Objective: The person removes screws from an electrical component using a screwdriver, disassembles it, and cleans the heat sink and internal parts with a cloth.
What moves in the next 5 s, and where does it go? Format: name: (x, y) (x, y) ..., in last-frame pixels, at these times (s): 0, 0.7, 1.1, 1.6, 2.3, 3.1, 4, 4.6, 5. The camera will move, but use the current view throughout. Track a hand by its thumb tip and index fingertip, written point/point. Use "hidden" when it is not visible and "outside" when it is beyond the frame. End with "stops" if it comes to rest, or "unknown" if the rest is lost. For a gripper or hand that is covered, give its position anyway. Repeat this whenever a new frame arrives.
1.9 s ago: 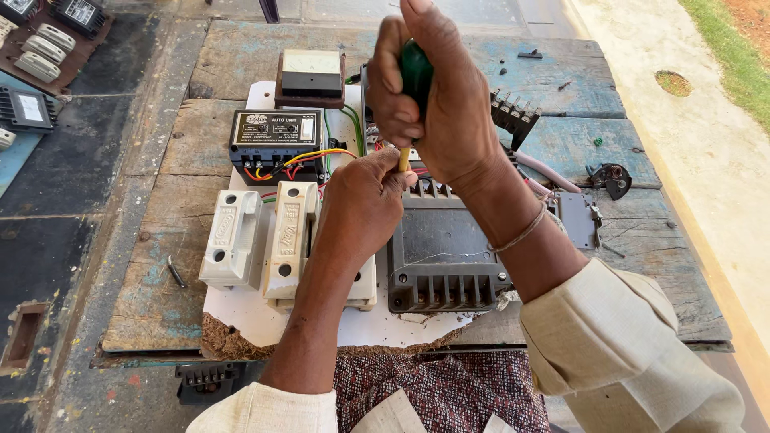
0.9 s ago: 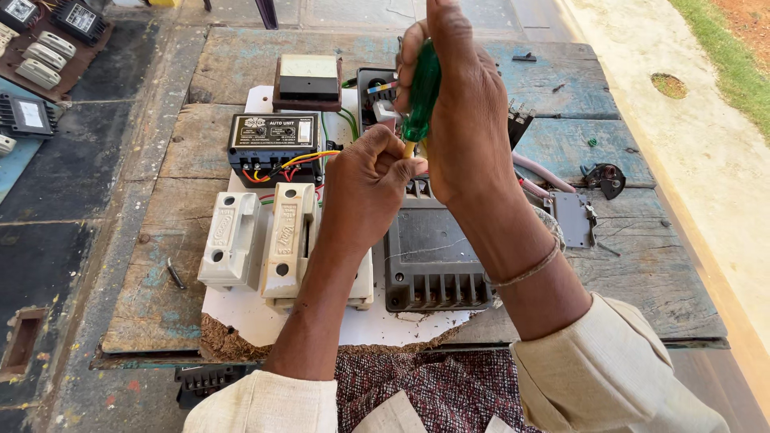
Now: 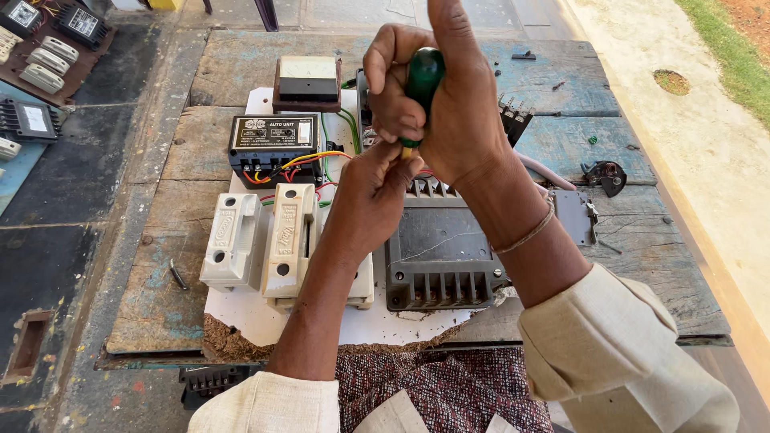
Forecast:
green-handled screwdriver: (417, 108) (407, 109) (421, 111) (403, 115) (486, 123) (577, 118) (536, 117) (545, 122) (553, 130)
left hand: (420, 161)/(425, 153) (412, 157)/(405, 156) (418, 165)/(406, 167) (415, 167)/(415, 146) (405, 178)/(417, 166) (497, 183)/(511, 166) (516, 180)/(513, 173) (520, 182)/(508, 177) (534, 165)/(525, 161)
right hand: outside/(394, 92) (379, 123)/(390, 117) (394, 130)/(394, 96) (385, 147)/(405, 132) (481, 124)/(473, 113) (569, 122)/(566, 110) (529, 130)/(532, 112) (609, 38)/(552, 93) (636, 38)/(567, 78)

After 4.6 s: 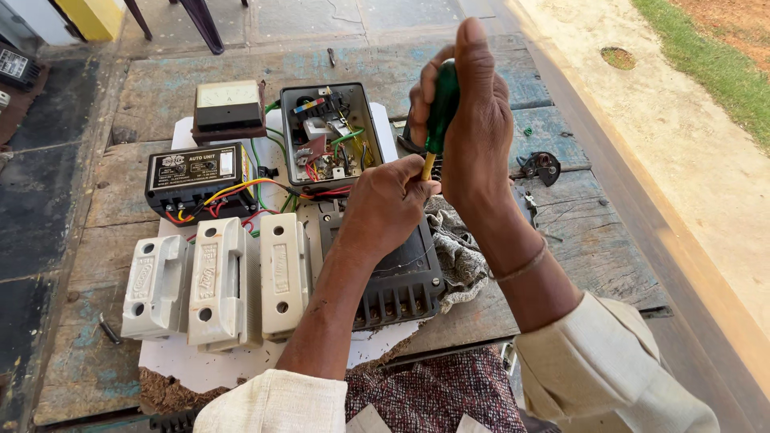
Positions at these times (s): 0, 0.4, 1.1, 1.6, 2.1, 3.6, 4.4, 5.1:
green-handled screwdriver: (438, 127) (446, 135) (466, 127) (463, 142) (454, 132) (438, 131) (211, 163) (188, 197)
left hand: (436, 186)/(426, 182) (444, 169)/(438, 165) (439, 170)/(448, 157) (445, 169)/(443, 168) (448, 171)/(440, 162) (430, 176)/(425, 171) (296, 177)/(290, 186) (269, 196)/(268, 206)
right hand: (460, 43)/(427, 101) (482, 41)/(439, 84) (519, 21)/(451, 96) (518, 54)/(460, 92) (495, 54)/(460, 99) (487, 46)/(425, 108) (362, 339)/(369, 207) (310, 282)/(337, 195)

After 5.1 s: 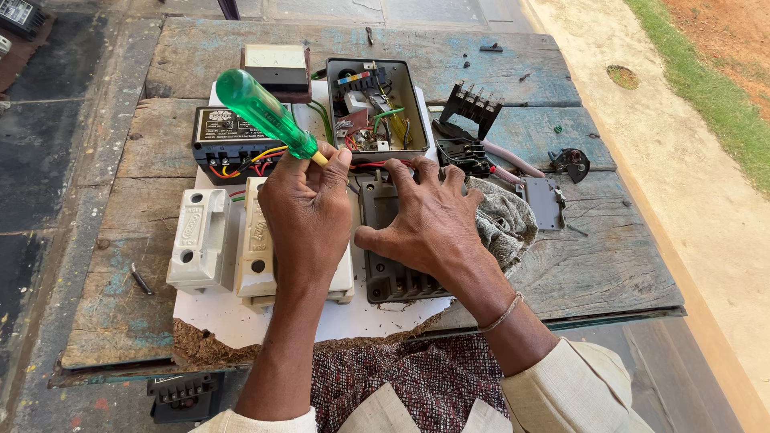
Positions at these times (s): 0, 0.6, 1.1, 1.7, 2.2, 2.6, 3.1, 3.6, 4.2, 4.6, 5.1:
green-handled screwdriver: (292, 136) (318, 144) (356, 146) (387, 145) (453, 147) (583, 228) (633, 256) stops
dark gray finned cover: (415, 238) (611, 190) (669, 212) (646, 223) (654, 228) (632, 234) (620, 232) (700, 209) (568, 206) (556, 205) (486, 223)
crumpled gray cloth: (502, 229) (502, 229) (502, 229) (502, 229) (502, 229) (502, 229) (503, 221) (514, 219) (502, 217) (593, 246) (593, 246)
left hand: (345, 152)/(341, 162) (346, 156)/(341, 163) (359, 161)/(352, 169) (368, 167)/(358, 171) (403, 174)/(396, 175) (495, 240)/(497, 230) (514, 270)/(529, 240) (531, 274)/(526, 260) (536, 274)/(536, 249) (524, 296)/(528, 273) (468, 260)/(458, 219)
right hand: (363, 245)/(392, 164) (565, 177)/(588, 121) (680, 170)/(641, 170) (664, 184)/(612, 182) (691, 186)/(621, 170) (646, 200)/(607, 187) (614, 208)/(604, 182) (693, 182)/(699, 154) (521, 211)/(544, 147) (506, 207)/(532, 139) (433, 213)/(470, 154)

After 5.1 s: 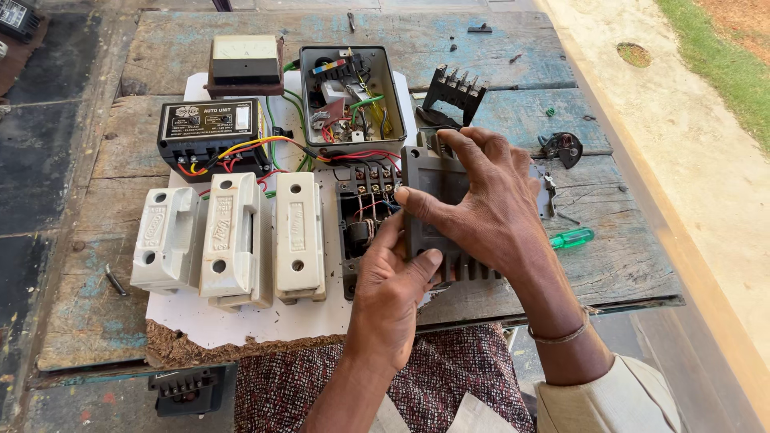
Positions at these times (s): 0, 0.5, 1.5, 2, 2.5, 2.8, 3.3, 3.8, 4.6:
dark gray finned cover: (455, 214) (443, 206) (435, 181) (427, 151) (426, 142) (426, 142) (442, 146) (429, 144) (463, 117)
left hand: (440, 254)/(432, 210) (395, 245)/(402, 202) (376, 205)/(381, 207) (361, 186)/(373, 188) (366, 181)/(371, 178) (366, 184)/(371, 181) (359, 184)/(374, 191) (370, 177)/(380, 185) (419, 175)/(421, 165)
right hand: (405, 205)/(445, 141) (519, 151)/(490, 161) (518, 138)/(497, 147) (484, 195)/(465, 206) (473, 206)/(457, 199) (486, 194)/(464, 193) (480, 191)/(462, 196) (480, 181)/(484, 187) (444, 176)/(431, 178)

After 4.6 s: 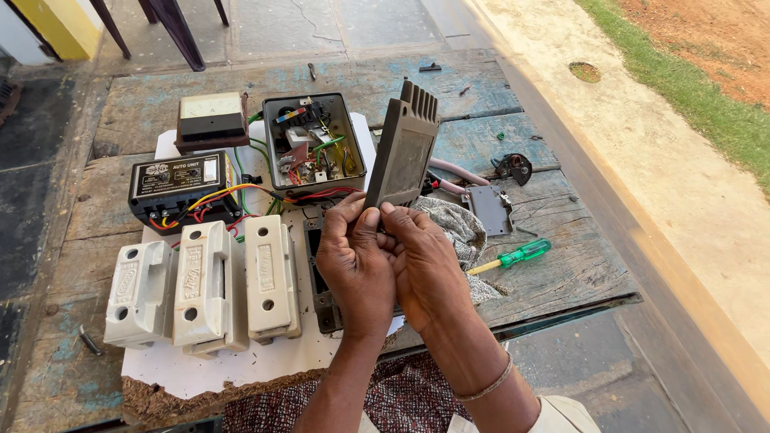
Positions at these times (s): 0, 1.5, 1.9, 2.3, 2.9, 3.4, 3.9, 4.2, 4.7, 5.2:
dark gray finned cover: (403, 154) (441, 200) (424, 189) (417, 186) (427, 187) (442, 197) (453, 191) (477, 183) (467, 180) (446, 220)
left hand: (370, 208)/(372, 200) (374, 213)/(380, 219) (370, 213)/(371, 213) (367, 212)/(368, 211) (376, 204)/(376, 201) (413, 179)/(413, 181) (429, 177)/(423, 171) (469, 177)/(466, 166) (452, 170)/(447, 161) (421, 174)/(424, 175)
right hand: (393, 207)/(383, 209) (503, 166)/(493, 180) (516, 204)/(516, 181) (517, 202)/(498, 210) (510, 200)/(492, 201) (501, 189)/(486, 182) (510, 184)/(490, 183) (522, 178)/(490, 176) (516, 188)/(501, 185) (508, 160)/(490, 174)

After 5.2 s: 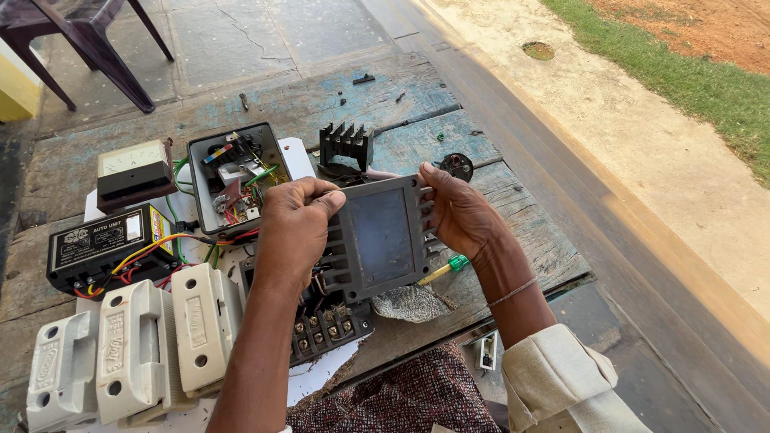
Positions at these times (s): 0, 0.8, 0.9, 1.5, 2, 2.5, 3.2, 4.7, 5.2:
dark gray finned cover: (378, 236) (384, 228) (387, 226) (425, 197) (432, 228) (408, 216) (408, 227) (384, 239) (386, 239)
left hand: (341, 194)/(346, 195) (374, 175)/(372, 181) (379, 173)/(375, 178) (423, 177)/(412, 160) (495, 214)/(490, 184) (449, 214)/(443, 191) (456, 272)/(454, 243) (432, 292)/(433, 279) (421, 268)/(403, 246)
right hand: (432, 163)/(419, 180) (435, 161)/(426, 190) (438, 160)/(427, 188) (454, 164)/(435, 175) (486, 189)/(469, 195) (457, 194)/(445, 194) (456, 227)/(440, 224) (400, 140)/(397, 145) (408, 148)/(397, 147)

